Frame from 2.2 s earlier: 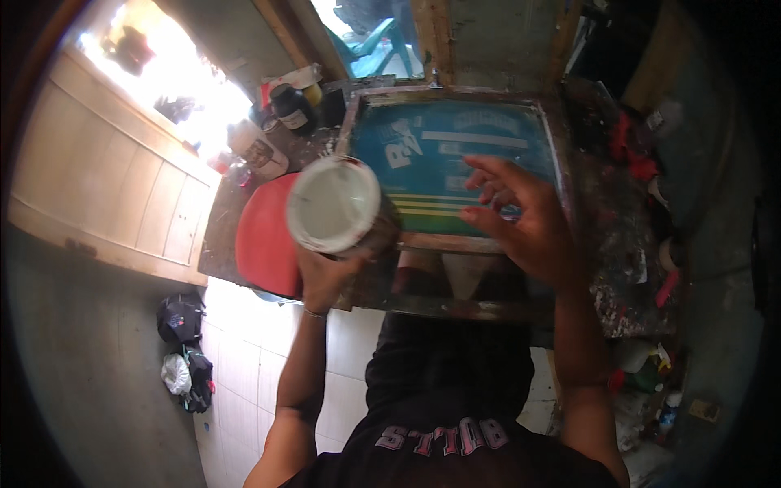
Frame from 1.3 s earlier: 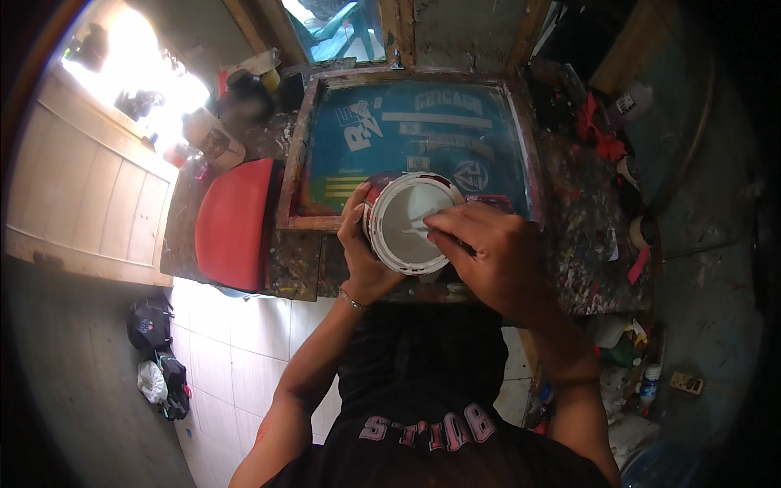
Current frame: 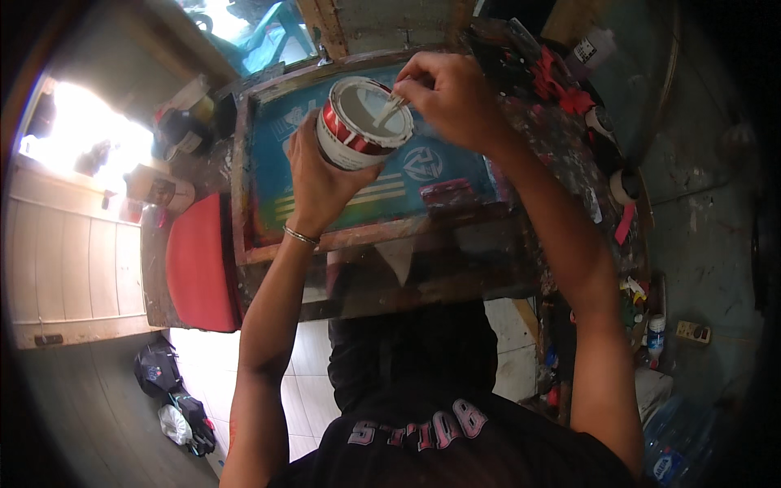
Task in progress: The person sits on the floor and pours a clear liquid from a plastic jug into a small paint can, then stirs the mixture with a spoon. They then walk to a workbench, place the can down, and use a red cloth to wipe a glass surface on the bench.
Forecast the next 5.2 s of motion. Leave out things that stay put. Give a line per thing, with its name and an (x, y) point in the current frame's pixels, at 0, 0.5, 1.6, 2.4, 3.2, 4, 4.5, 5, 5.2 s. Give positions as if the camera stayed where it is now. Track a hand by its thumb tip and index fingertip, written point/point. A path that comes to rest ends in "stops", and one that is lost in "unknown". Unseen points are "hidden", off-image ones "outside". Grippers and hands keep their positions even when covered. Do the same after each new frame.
red and white paint can: (362, 123) (368, 129) (344, 132) (371, 129) (315, 132) (134, 282) (147, 279) stops
white spoon: (390, 110) (406, 105) (431, 92) (428, 85) (321, 91) (321, 91) hidden hidden hidden
small wooden squeegee: (448, 195) (448, 195) (448, 195) (448, 195) (448, 195) (448, 195) (448, 178) (434, 128) (432, 119)
left hand: (377, 168)/(320, 110) (375, 165)/(337, 112) (357, 167)/(311, 119) (381, 164)/(336, 114) (346, 158)/(302, 126) (144, 272)/(128, 294) (157, 269)/(150, 277) (251, 266)/(233, 245) (362, 256)/(350, 225)
right hand: (398, 79)/(401, 77) (435, 75)/(431, 79) (471, 64)/(466, 67) (480, 60)/(470, 61) (469, 47)/(462, 44) (474, 222)/(460, 178) (473, 186)/(459, 163) (447, 137)/(446, 118) (443, 125)/(441, 106)

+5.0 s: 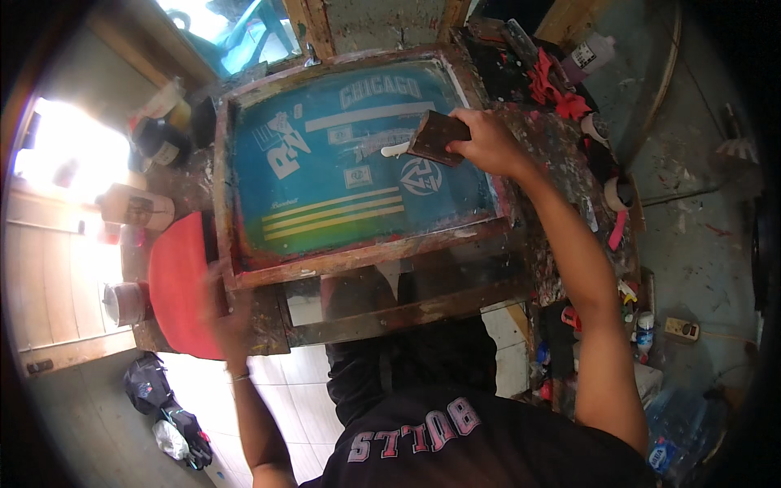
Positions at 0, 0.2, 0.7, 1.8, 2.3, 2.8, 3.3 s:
small wooden squeegee: (438, 138) (435, 127) (427, 137) (419, 129) (412, 129) (410, 136) (427, 206)
left hand: (244, 288)/(223, 266) (361, 272)/(348, 241) (365, 268)/(353, 246) (366, 267)/(353, 244) (365, 268)/(351, 245) stops
right hand: (451, 147)/(450, 126) (445, 133)/(443, 113) (440, 128)/(429, 106) (432, 132)/(418, 115) (426, 129)/(410, 113) (426, 140)/(412, 124) (445, 210)/(426, 190)

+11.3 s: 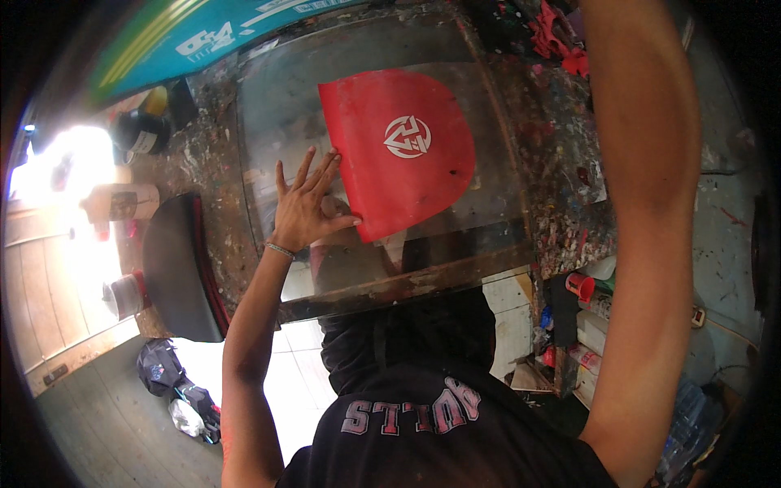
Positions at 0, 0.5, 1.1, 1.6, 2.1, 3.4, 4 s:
small wooden squeegee: hidden hidden hidden (416, 163) (422, 193) (415, 161) (406, 140)
wood-framed blue printing screen: hidden hidden outside (340, 124) (345, 122) (337, 131) (337, 129)
clear plastic sheet with white logo: (417, 149) (419, 149) (523, 122) (583, 137) stops
left hand: (360, 227)/(336, 154) (361, 224)/(336, 154) (525, 129)/(504, 97) (313, 221)/(283, 195) (349, 246)/(326, 232) stops

